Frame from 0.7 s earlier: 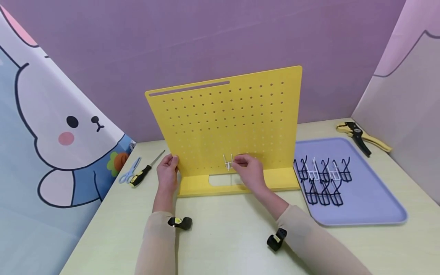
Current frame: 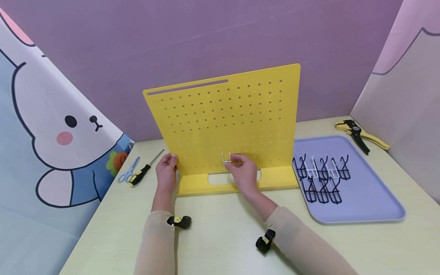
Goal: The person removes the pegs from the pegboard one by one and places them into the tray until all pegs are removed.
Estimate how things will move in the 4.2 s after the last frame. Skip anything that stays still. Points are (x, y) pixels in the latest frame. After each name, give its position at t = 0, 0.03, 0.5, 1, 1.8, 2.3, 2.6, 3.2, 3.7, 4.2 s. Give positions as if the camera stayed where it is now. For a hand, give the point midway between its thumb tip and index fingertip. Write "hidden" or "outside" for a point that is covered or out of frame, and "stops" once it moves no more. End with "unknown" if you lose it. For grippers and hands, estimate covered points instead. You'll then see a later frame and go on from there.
white wire peg hook: (226, 160) (226, 160) (226, 162) (227, 162) (233, 165) (258, 161) (285, 160) (343, 171) (353, 185) (346, 190)
right hand: (225, 161) (225, 161) (226, 159) (226, 160) (234, 162) (259, 158) (286, 156) (346, 167) (351, 183) (348, 185)

